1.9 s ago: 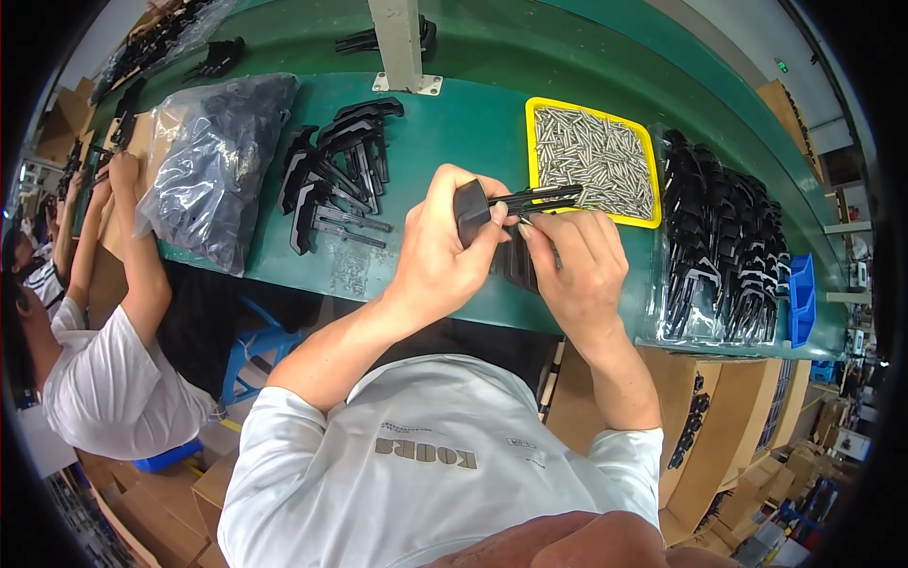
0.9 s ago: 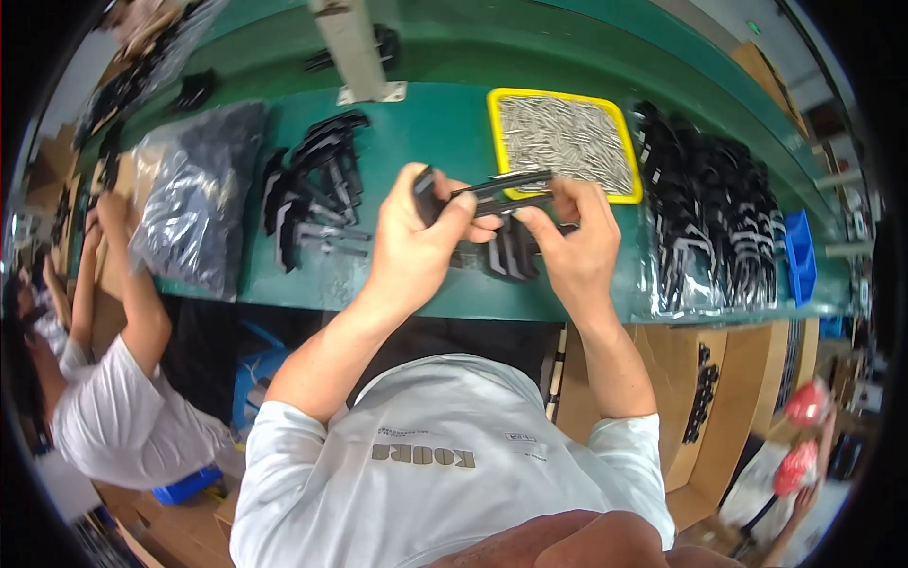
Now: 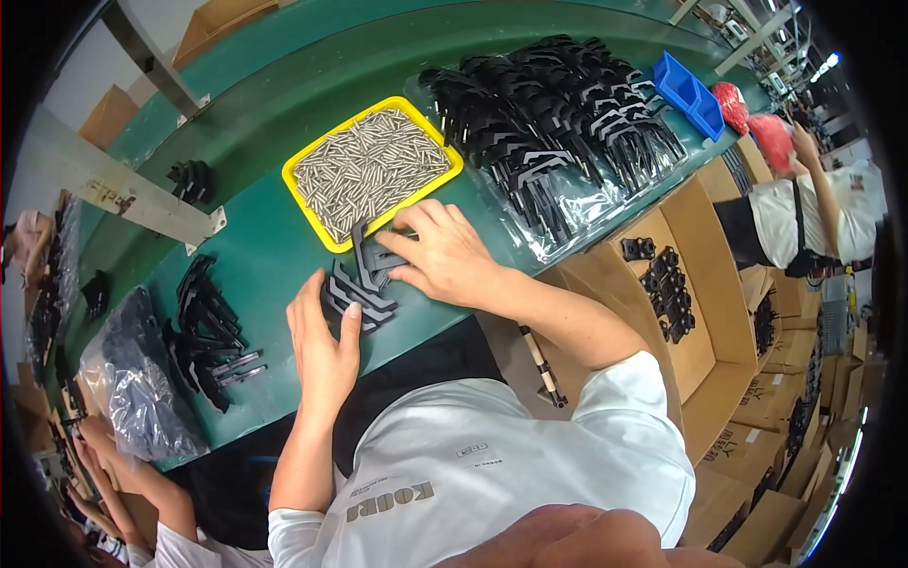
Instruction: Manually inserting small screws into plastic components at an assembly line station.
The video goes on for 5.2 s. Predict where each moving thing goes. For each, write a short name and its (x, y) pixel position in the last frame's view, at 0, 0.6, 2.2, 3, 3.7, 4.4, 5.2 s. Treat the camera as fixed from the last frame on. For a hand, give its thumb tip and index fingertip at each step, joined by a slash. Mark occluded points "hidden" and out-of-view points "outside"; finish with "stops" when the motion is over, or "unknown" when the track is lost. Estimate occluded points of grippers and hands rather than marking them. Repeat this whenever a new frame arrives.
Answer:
stack of black plastic parts: (355, 295) (361, 294) (375, 302) (573, 182) (587, 184) (587, 184) hidden
clear tray full of black parts: (550, 135) (550, 135) (550, 135) (550, 135) (550, 135) (556, 136) (541, 78)
left hand: (352, 309)/(320, 276) (369, 305)/(333, 268) (360, 302)/(346, 263) (485, 294)/(481, 257) (497, 237)/(484, 227) (499, 215)/(477, 213) (479, 106)/(462, 106)
right hand: (398, 269)/(387, 236) (396, 291)/(387, 255) (399, 296)/(387, 276) (610, 190)/(602, 169) (654, 190)/(656, 178) (638, 189)/(644, 176) (609, 128)/(617, 124)

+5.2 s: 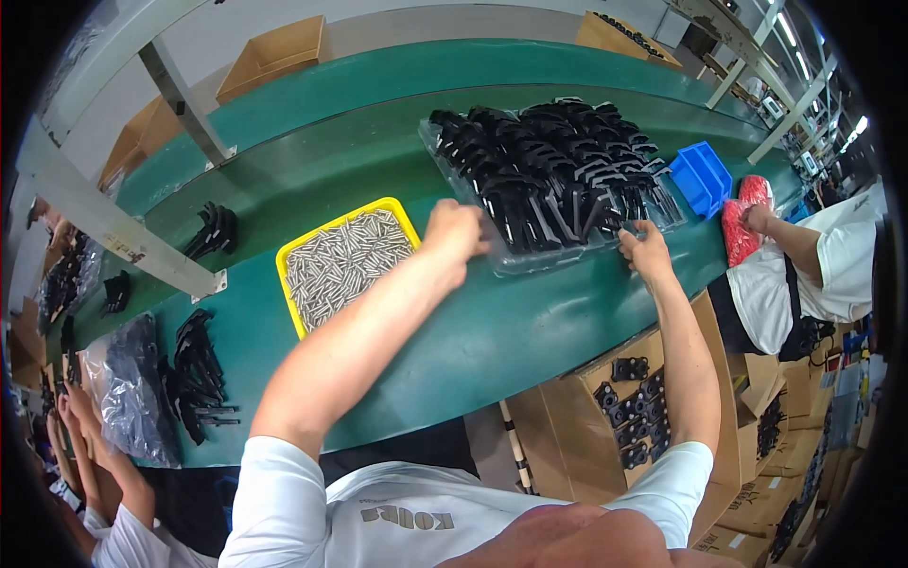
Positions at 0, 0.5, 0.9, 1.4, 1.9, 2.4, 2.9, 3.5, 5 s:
clear tray full of black parts: (548, 180) (534, 140) (535, 136) (526, 123) (470, 105) (461, 89) (459, 82) (472, 63) (451, 45)
left hand: (476, 210)/(464, 205) (444, 144)/(443, 147) (463, 153)/(457, 150) (442, 129)/(438, 114) (368, 112)/(369, 103) (373, 110)/(372, 108) (391, 127)/(383, 132) (420, 97)/(404, 95) (272, 223)/(265, 214)
right hand: (620, 234)/(631, 228) (588, 195)/(600, 193) (592, 193)/(600, 195) (579, 186)/(587, 191) (507, 155)/(524, 158) (510, 123)/(523, 121) (506, 124)/(514, 114) (502, 106)/(508, 91) (390, 132)/(374, 117)

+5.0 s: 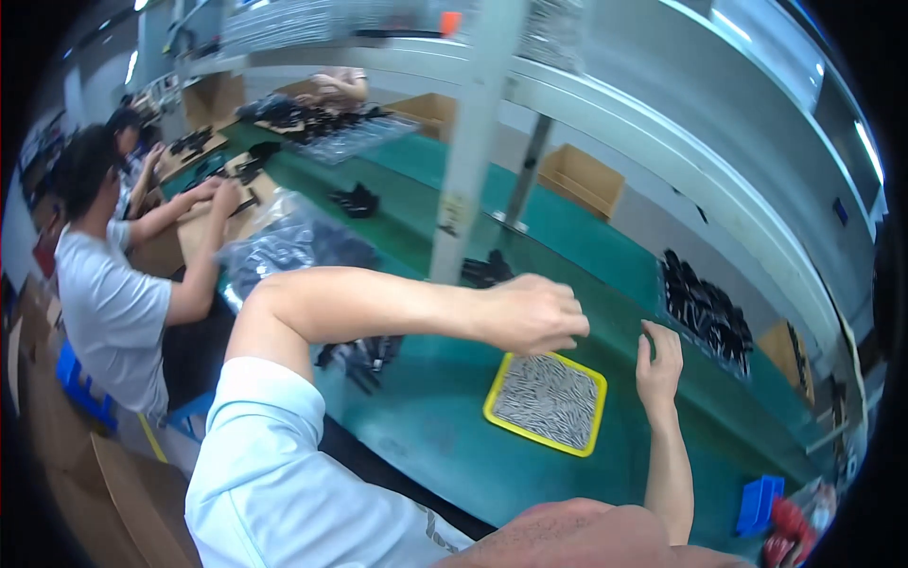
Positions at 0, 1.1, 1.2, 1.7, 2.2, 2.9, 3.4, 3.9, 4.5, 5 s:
empty clear plastic tray: hidden hidden hidden hidden (297, 4) outside outside (262, 82) (369, 306) (544, 479)
left hand: (564, 336)/(568, 328) outside outside outside outside (360, 20)/outside (351, 16)/outside (156, 102)/(167, 81) (155, 218)/(175, 208) (393, 265)/(415, 267)
right hand: (645, 345)/(647, 327) (437, 250)/(424, 238) (440, 252)/(427, 238) (424, 194)/(405, 175) outside outside outside outside (619, 453)/(618, 439) (667, 554)/(676, 534)

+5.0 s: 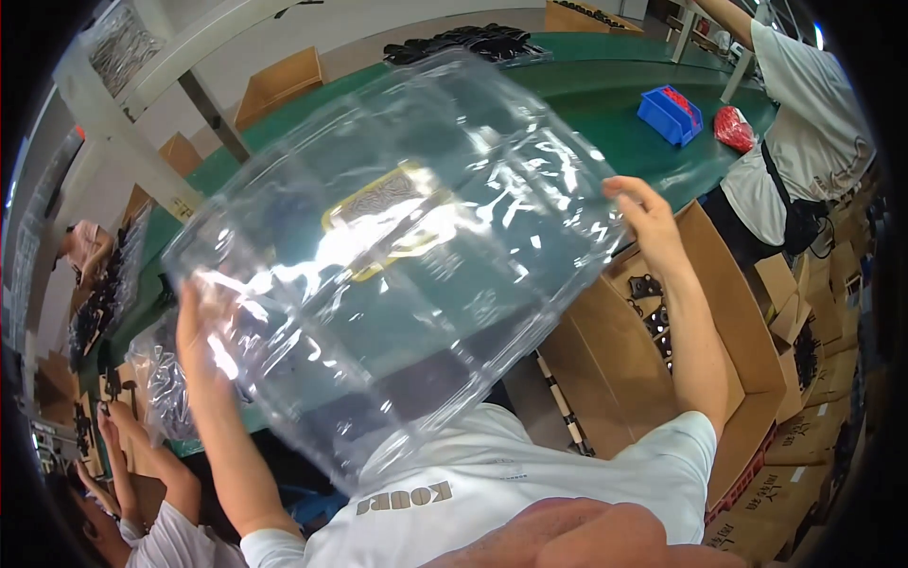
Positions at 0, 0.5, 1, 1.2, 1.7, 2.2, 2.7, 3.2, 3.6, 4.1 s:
empty clear plastic tray: (397, 263) (547, 182) (555, 191) (547, 189) (525, 165) stops
black two-pronged plastic part: hidden hidden hidden hidden hidden hidden (295, 194) (281, 195) (296, 223) (299, 251)
left hand: (186, 285)/(206, 270) (465, 202)/(437, 189) (499, 222)/(455, 213) (487, 236)/(454, 212) (497, 252)/(487, 229) (405, 282)/(397, 260) (386, 281)/(380, 273) (387, 281)/(378, 267) (327, 248)/(290, 230) (296, 260)/(291, 256)
right hand: (620, 205)/(607, 186) (686, 187)/(679, 174) (684, 189)/(686, 177) (680, 189)/(682, 176) (595, 180)/(589, 163) (451, 206)/(438, 195) (319, 191)/(311, 188) (297, 200)/(294, 199) (307, 205)/(304, 207) (382, 202)/(383, 195)

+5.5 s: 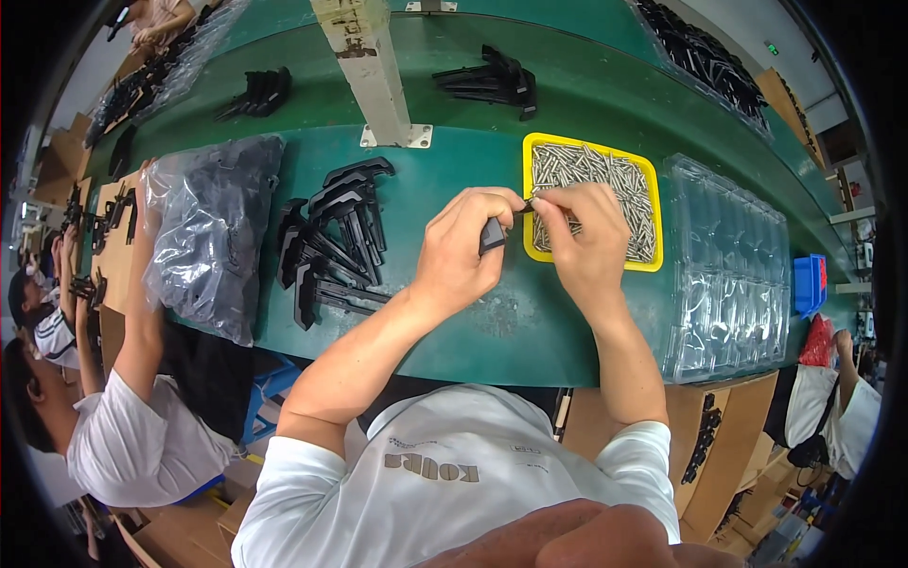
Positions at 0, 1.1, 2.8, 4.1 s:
black two-pronged plastic part: (504, 223) (490, 186) (498, 196) (478, 232)
left hand: (494, 236)/(501, 217) (480, 199)/(466, 185) (491, 204)/(478, 193) (455, 155)/(426, 117)
right hand: (537, 214)/(537, 202) (578, 196)/(579, 193) (533, 222)/(539, 216) (538, 58)/(546, 53)

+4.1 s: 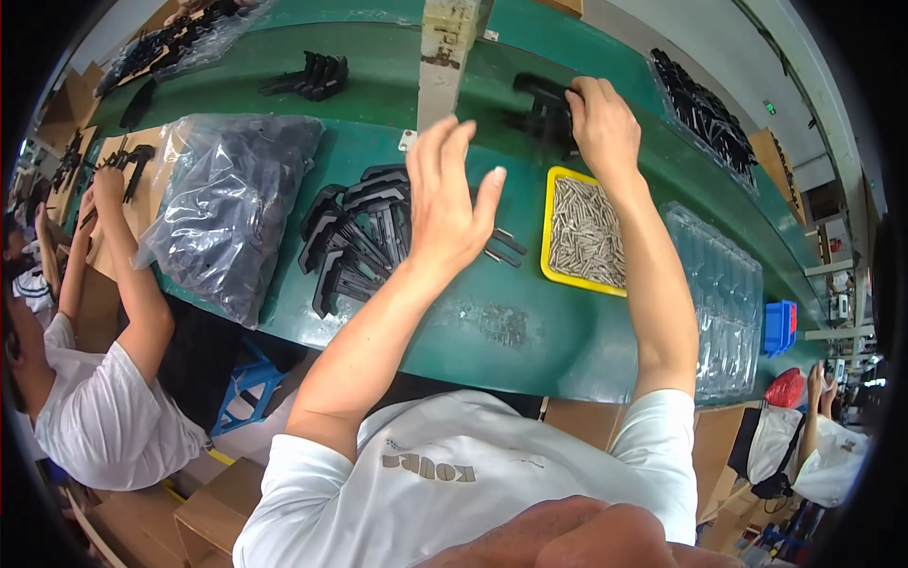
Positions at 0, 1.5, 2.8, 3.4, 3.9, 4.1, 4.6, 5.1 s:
black two-pronged plastic part: (548, 105) (508, 197) (501, 208) (505, 203) (515, 202) (526, 207) (534, 215) (524, 207)
left hand: (496, 173)/(478, 135) (502, 192)/(494, 176) (490, 212)/(499, 197) (492, 211)/(488, 188) (506, 210)/(497, 197) (514, 215)/(507, 203) (520, 223)/(510, 215) (516, 213)/(504, 209)
right hand: (571, 101)/(577, 98) (579, 213)/(579, 211) (560, 215)/(568, 209) (592, 217)/(598, 215) (578, 226)/(586, 224) (547, 233)/(554, 229) stops

